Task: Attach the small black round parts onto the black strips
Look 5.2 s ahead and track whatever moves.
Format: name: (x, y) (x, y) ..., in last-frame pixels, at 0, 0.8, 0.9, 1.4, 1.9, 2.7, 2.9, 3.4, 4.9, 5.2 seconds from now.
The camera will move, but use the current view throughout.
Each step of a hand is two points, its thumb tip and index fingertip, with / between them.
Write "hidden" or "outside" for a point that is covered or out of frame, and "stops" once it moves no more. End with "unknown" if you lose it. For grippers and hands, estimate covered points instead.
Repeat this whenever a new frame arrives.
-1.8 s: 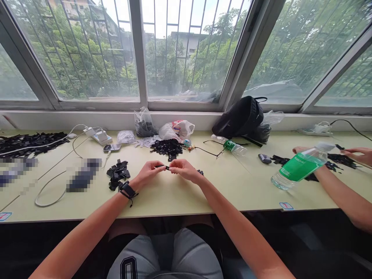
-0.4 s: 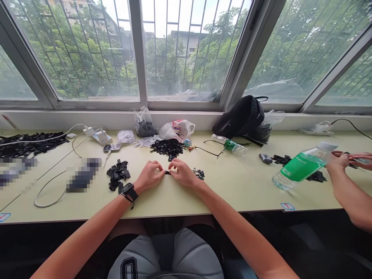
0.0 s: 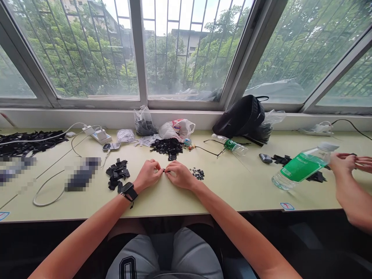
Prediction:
black strip: (164, 170) (168, 163) (169, 162) (171, 158) hidden hidden hidden hidden hidden hidden
black strip: hidden hidden hidden hidden hidden (141, 158) (148, 160) (156, 165) (160, 165) (161, 165)
left hand: (163, 170)/(161, 173) (151, 164)/(151, 161) (136, 158)/(135, 156) (117, 163)/(118, 163) (115, 162)/(115, 161) (144, 155)/(142, 151) (154, 157)/(151, 152) (160, 163)/(156, 156) (161, 163)/(160, 163) (162, 163)/(162, 163)
right hand: (168, 174)/(163, 176) (170, 168)/(169, 161) (169, 167)/(168, 161) (174, 160)/(173, 157) (196, 168)/(195, 167) (197, 177)/(195, 174) (197, 177)/(196, 174) (196, 175)/(197, 174) (168, 175)/(166, 175) (167, 175)/(166, 177)

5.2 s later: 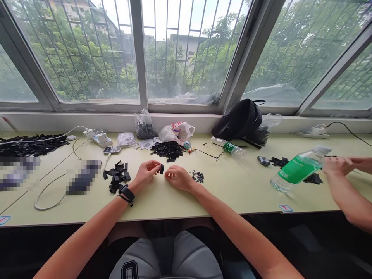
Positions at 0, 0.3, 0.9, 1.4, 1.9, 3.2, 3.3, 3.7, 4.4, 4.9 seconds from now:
black strip: (162, 169) (165, 171) (165, 171) (164, 175) (164, 176) (167, 176) stops
left hand: (163, 166)/(162, 167) (165, 171)/(166, 169) (165, 171)/(163, 171) (161, 175)/(162, 173) (161, 177)/(164, 174) (168, 181)/(170, 171) (168, 181)/(170, 170) (169, 184)/(170, 169) (170, 184)/(172, 174) (170, 185)/(171, 175)
right hand: (168, 178)/(166, 180) (164, 178)/(165, 170) (168, 170)/(172, 173) (168, 175)/(171, 176) (168, 174)/(172, 174) (191, 177)/(192, 176) (191, 178)/(192, 177) (192, 178)/(192, 178) (171, 178)/(167, 176) (169, 180)/(167, 177)

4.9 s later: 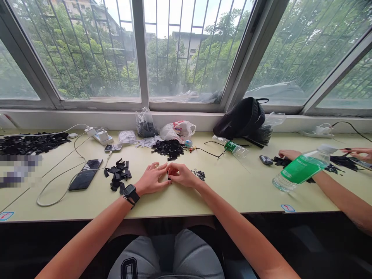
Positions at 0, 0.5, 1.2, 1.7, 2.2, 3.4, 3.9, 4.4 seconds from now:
black strip: (169, 176) (169, 175) (169, 175) (167, 174) (169, 166) (165, 172) (170, 163) (174, 168)
left hand: (171, 182)/(172, 173) (171, 182)/(173, 169) (170, 182)/(172, 170) (167, 174)/(166, 177) (161, 163)/(160, 167) (168, 171)/(166, 177) (166, 170)/(169, 169) (165, 171)/(167, 170)
right hand: (170, 177)/(168, 175) (171, 178)/(172, 175) (170, 178)/(172, 175) (170, 179)/(166, 174) (170, 170)/(171, 170) (166, 175)/(166, 171) (172, 167)/(172, 166) (175, 171)/(175, 172)

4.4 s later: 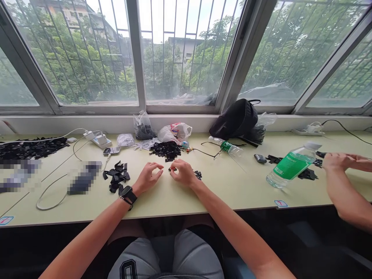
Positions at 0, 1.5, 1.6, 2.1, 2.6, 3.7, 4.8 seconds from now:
left hand: (162, 172)/(165, 171) (142, 172)/(150, 167) (142, 172)/(151, 167) (164, 174)/(164, 173) stops
right hand: (173, 172)/(172, 173) (169, 172)/(170, 174) (169, 172)/(170, 174) (163, 177)/(164, 174) (165, 181)/(165, 182) (190, 164)/(190, 165) (190, 173)/(190, 172)

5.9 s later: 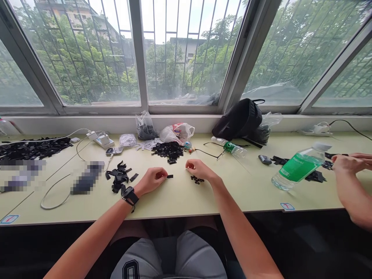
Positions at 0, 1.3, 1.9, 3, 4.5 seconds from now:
right hand: (190, 171)/(188, 171) (189, 171)/(187, 171) (189, 171)/(187, 171) (188, 171)/(187, 171) (198, 175)/(198, 173)

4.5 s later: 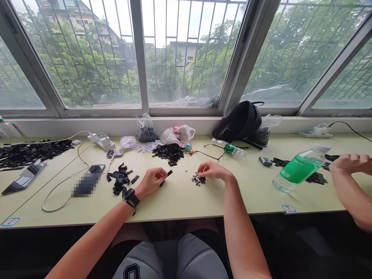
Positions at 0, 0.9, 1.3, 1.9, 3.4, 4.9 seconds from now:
left hand: (167, 177)/(167, 178) (167, 177)/(167, 178) (168, 177)/(167, 179) (167, 177)/(167, 178) (166, 176)/(165, 173) (172, 186)/(174, 174)
right hand: (199, 177)/(199, 175) (194, 178)/(195, 177) (195, 170)/(194, 169) (195, 175)/(194, 175) (172, 175)/(174, 178) (188, 172)/(188, 173)

